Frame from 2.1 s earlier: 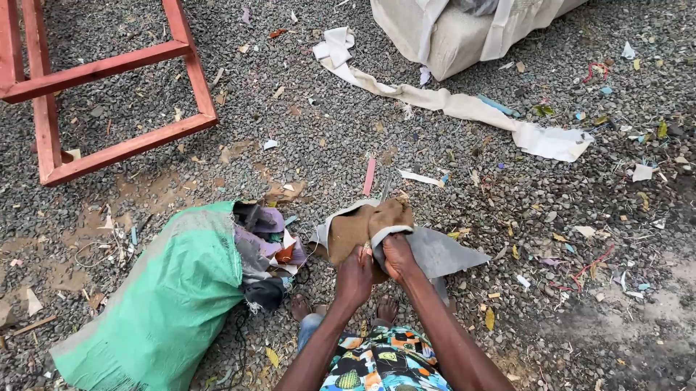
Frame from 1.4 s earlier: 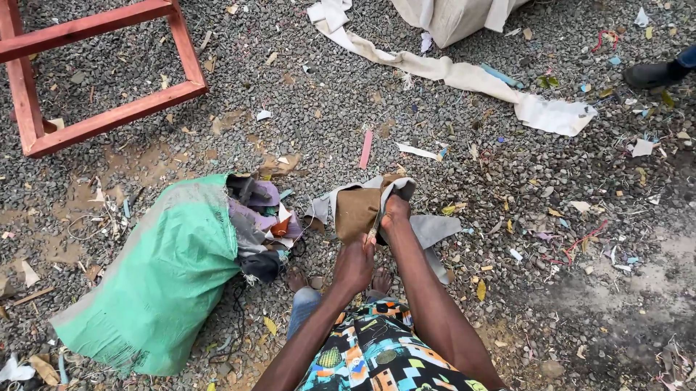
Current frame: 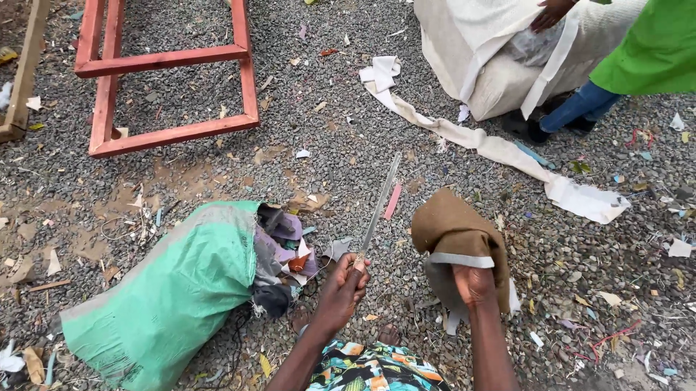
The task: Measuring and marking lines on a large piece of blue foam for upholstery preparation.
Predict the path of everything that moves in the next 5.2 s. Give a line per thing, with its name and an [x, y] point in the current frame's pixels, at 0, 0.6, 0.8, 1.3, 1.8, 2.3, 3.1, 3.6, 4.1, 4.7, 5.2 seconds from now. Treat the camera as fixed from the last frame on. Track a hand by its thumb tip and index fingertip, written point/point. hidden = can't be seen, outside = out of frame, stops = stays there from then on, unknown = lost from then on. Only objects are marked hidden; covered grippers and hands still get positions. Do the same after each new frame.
long thin metal blade: [377, 212] [440, 237] [452, 248] [441, 285] [457, 316] [391, 229] [263, 165] [263, 90] outside outside outside
brown and grey fabric scrap: [462, 244] [422, 244] [434, 250] [447, 262] [473, 288] [534, 271] [407, 154] [405, 131] hidden hidden hidden
left hand: [361, 268]/[370, 265] [416, 279]/[414, 297] [426, 290]/[419, 307] [428, 311]/[416, 323] [402, 337]/[407, 351] [364, 276]/[370, 291] [268, 193]/[274, 195] [260, 112]/[263, 119] outside outside outside
right hand: [474, 246]/[472, 231] [414, 265]/[410, 257] [439, 260]/[433, 252] [467, 265]/[458, 255] [543, 271]/[538, 272] [530, 269]/[524, 269] [430, 136]/[432, 146] [417, 109]/[420, 123] outside outside outside

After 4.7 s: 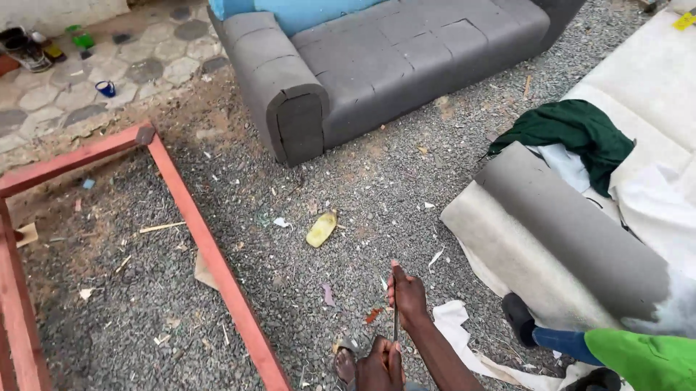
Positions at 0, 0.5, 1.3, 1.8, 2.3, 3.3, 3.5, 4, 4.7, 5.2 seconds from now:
long thin metal blade: [396, 313] [366, 199] [322, 63] [343, 73] [352, 102] [357, 99] [353, 93] [352, 85] [348, 97] [356, 108]
left hand: [395, 340]/[393, 357] [363, 224]/[357, 237] [319, 71]/[314, 80] [308, 51]/[306, 48] [325, 68]/[327, 67] [325, 66]/[326, 67] [325, 66]/[326, 67] [323, 66]/[323, 65] [321, 74]/[320, 72] [323, 68]/[323, 66]
right hand: [394, 261]/[388, 280] [371, 163]/[365, 169] [317, 43]/[312, 51] [335, 65]/[336, 69] [336, 91]/[337, 90] [344, 89]/[342, 92] [339, 82]/[338, 86] [339, 76]/[337, 80] [340, 82]/[338, 88] [344, 96]/[342, 101]

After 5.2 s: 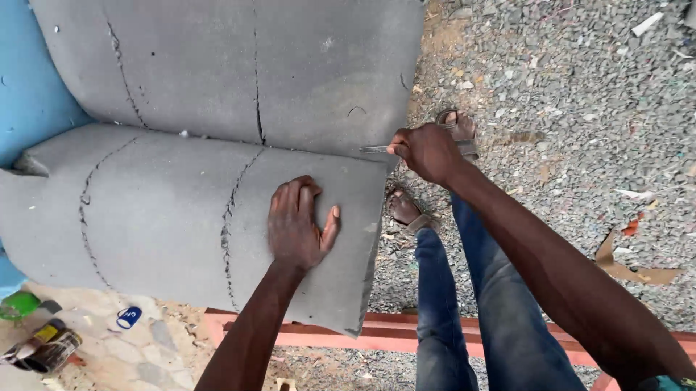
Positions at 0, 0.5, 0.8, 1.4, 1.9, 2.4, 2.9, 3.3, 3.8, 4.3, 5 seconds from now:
long thin metal blade: [451, 142] [436, 133] [455, 134] [455, 142] [455, 132] [439, 128] [427, 129] [424, 120] [481, 122] [470, 248] outside
left hand: [333, 208]/[320, 197] [334, 208]/[321, 196] [335, 207]/[322, 195] [336, 206]/[322, 192] [336, 206]/[322, 192] [337, 205]/[329, 181] [336, 205]/[331, 190] [337, 205]/[331, 189] [335, 207]/[331, 191] [330, 213]/[324, 191] outside
right hand: [393, 146]/[396, 150] [380, 150]/[386, 156] [400, 152]/[403, 157] [398, 153]/[402, 159] [397, 152]/[402, 159] [381, 152]/[392, 160] [377, 153]/[383, 161] [375, 149]/[380, 156] [417, 142]/[422, 148] [403, 232]/[430, 248] outside

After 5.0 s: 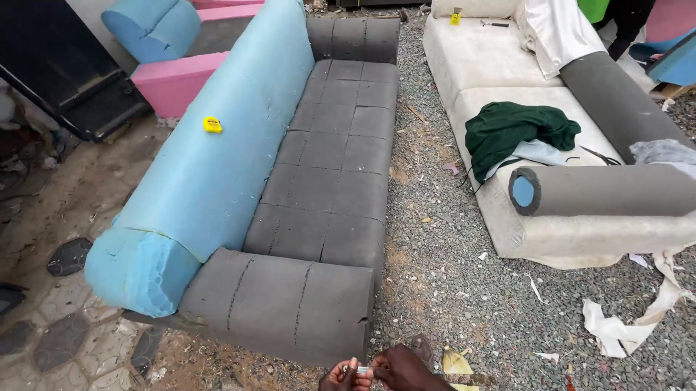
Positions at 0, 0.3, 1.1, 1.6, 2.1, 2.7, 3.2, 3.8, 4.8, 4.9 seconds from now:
long thin metal blade: [419, 376] [432, 386] [432, 387] outside [463, 327] [505, 242] [519, 181] [516, 150] [541, 138] [543, 136]
left hand: [354, 360]/[359, 365] [377, 366]/[379, 388] [388, 364]/[389, 380] [394, 363]/[395, 388] [415, 308]/[419, 324] [489, 228]/[491, 237] [507, 168]/[506, 171] [491, 149]/[492, 153] [513, 137]/[517, 141] [515, 133]/[519, 137]
right hand: [371, 369]/[378, 379] [378, 375]/outside [395, 374]/[401, 385] [408, 381]/[411, 388] [435, 312]/[438, 316] [507, 228]/[504, 237] [521, 173]/[518, 183] [513, 139]/[515, 149] [526, 132]/[532, 139] [524, 129]/[534, 140]

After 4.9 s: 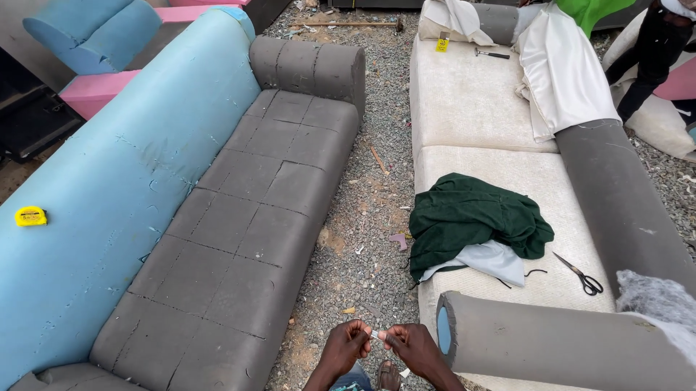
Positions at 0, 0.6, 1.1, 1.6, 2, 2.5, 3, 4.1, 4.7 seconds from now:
long thin metal blade: [405, 348] [398, 332] [378, 327] [379, 323] [381, 328] [377, 334] [384, 341] [402, 335] [354, 318]
left hand: [370, 328]/[371, 340] [366, 305]/[369, 311] [296, 289]/[292, 311] [347, 301]/[349, 306] [337, 302]/[339, 306] [349, 307]/[348, 313] [363, 316]/[359, 316] [337, 299]/[339, 300] [343, 301]/[346, 304]
right hand: [378, 331]/[390, 351] [374, 313]/[380, 333] [380, 327]/[388, 347] [381, 323]/[389, 344] [383, 329]/[389, 349] [379, 334]/[388, 357] [379, 339]/[380, 352] [403, 337]/[406, 353] [458, 271]/[493, 249]

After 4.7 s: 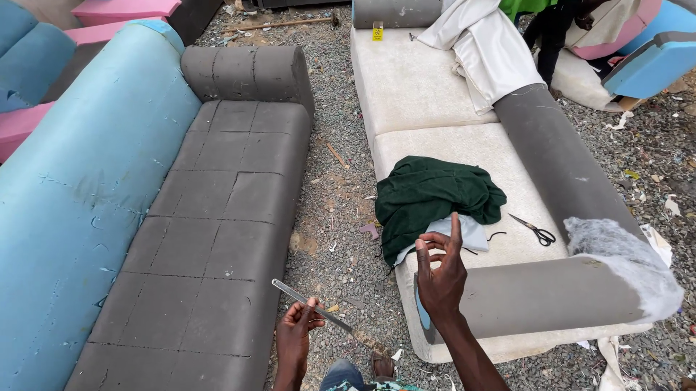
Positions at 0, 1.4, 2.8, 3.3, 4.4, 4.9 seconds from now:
long thin metal blade: [329, 316] [367, 324] [359, 316] [299, 356] [217, 341] [257, 346]
left hand: [316, 302]/[320, 304] [347, 314]/[343, 317] [304, 298]/[307, 313] [264, 330]/[266, 335] [144, 323]/[156, 343] [195, 312]/[204, 332]
right hand: [417, 249]/[445, 223] [370, 319]/[393, 341] [344, 309]/[360, 330] [284, 351]/[283, 362] [178, 328]/[187, 340] [208, 327]/[222, 338]

